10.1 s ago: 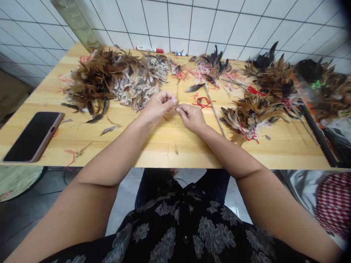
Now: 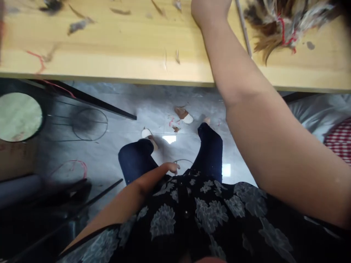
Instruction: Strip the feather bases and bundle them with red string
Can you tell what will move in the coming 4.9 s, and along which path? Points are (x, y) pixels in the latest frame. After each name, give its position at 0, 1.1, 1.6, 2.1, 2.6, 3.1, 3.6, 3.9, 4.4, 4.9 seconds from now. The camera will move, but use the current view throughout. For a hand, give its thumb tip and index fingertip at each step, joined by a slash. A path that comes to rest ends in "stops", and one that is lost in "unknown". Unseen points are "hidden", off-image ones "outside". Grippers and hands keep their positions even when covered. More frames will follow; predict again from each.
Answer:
small bunch of brown feathers: hidden (183, 21) (174, 27) (169, 12) hidden hidden hidden hidden hidden hidden

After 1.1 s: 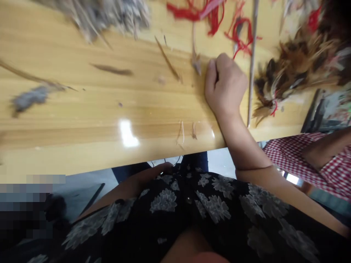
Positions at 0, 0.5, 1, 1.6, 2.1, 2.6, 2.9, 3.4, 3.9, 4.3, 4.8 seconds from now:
small bunch of brown feathers: (196, 55) (187, 61) (184, 45) hidden hidden hidden hidden hidden hidden hidden hidden
red string bundle: (195, 11) (195, 11) (195, 11) outside outside outside stops
right hand: (212, 60)/(213, 72) (203, 65)/(199, 71) (201, 50)/(196, 43) (195, 52)/(185, 49) (197, 54)/(185, 52) (204, 46)/(200, 48) (194, 33)/(192, 37) (194, 15)/(188, 21) (178, 17)/(179, 28) (160, 55)/(164, 48) (165, 59)/(164, 52)

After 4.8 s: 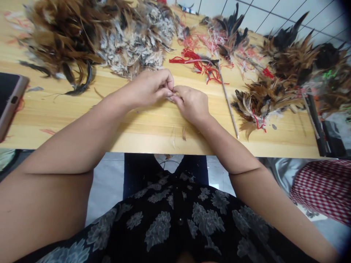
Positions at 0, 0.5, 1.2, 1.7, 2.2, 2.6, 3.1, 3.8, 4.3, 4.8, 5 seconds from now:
small bunch of brown feathers: hidden (181, 56) (166, 70) (168, 68) (169, 72) (167, 65) (163, 75) (187, 52) (187, 52) (177, 62) (173, 68)
left hand: (167, 95)/(168, 86) (162, 69)/(157, 66) (181, 79)/(168, 80) (181, 77)/(166, 78) (181, 78)/(166, 79) (184, 79)/(170, 82) (182, 86)/(169, 83) (156, 77)/(160, 74) (169, 99)/(169, 98) (170, 89)/(162, 86) (166, 90)/(163, 88)
right hand: (170, 95)/(171, 94) (179, 71)/(181, 85) (175, 79)/(176, 89) (169, 78)/(173, 89) (163, 81)/(172, 92) (169, 86)/(172, 91) (165, 87)/(168, 89) (179, 70)/(182, 84) (177, 66)/(180, 81) (170, 75)/(176, 88) (166, 79)/(175, 90)

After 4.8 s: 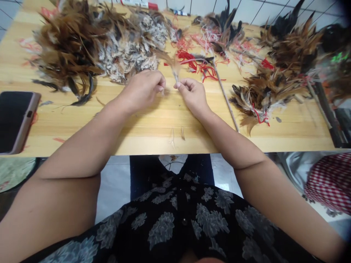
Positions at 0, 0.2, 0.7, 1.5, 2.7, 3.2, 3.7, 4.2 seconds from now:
small bunch of brown feathers: (172, 64) (168, 71) (166, 76) (185, 55) (159, 68) (175, 60) (173, 58) (171, 61)
thin brown feather: (166, 90) (165, 90) (164, 90) (171, 67) hidden hidden hidden hidden
downy grey-brown feather tuft: hidden hidden hidden hidden hidden (133, 76) (133, 75) (154, 70)
left hand: (167, 91)/(158, 89) (163, 92)/(159, 90) (166, 90)/(160, 89) (169, 83)/(164, 87) (174, 83)/(163, 87) (142, 58)/(135, 61) (143, 90)/(125, 84) (166, 79)/(150, 81)
right hand: (165, 77)/(173, 89) (162, 82)/(172, 92) (162, 89)/(171, 94) (161, 76)/(177, 88) (160, 87)/(165, 90) (165, 77)/(174, 90) (166, 74)/(174, 87) (164, 78)/(173, 90)

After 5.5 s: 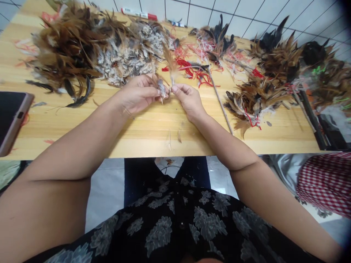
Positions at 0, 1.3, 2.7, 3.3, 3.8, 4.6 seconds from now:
small bunch of brown feathers: (171, 67) (166, 72) (173, 65) (164, 73) (162, 75) (163, 76)
downy grey-brown feather tuft: (162, 88) (158, 80) (161, 70) (161, 78) hidden hidden
left hand: (165, 94)/(161, 86) (172, 87)/(160, 84) (170, 80)/(158, 78) (172, 86)/(159, 85) (174, 93)/(160, 89) (171, 88)/(158, 88)
right hand: (160, 80)/(169, 92) (161, 86)/(168, 94) (160, 81)/(170, 91) (156, 87)/(167, 95) (155, 91)/(167, 97) (158, 88)/(168, 96)

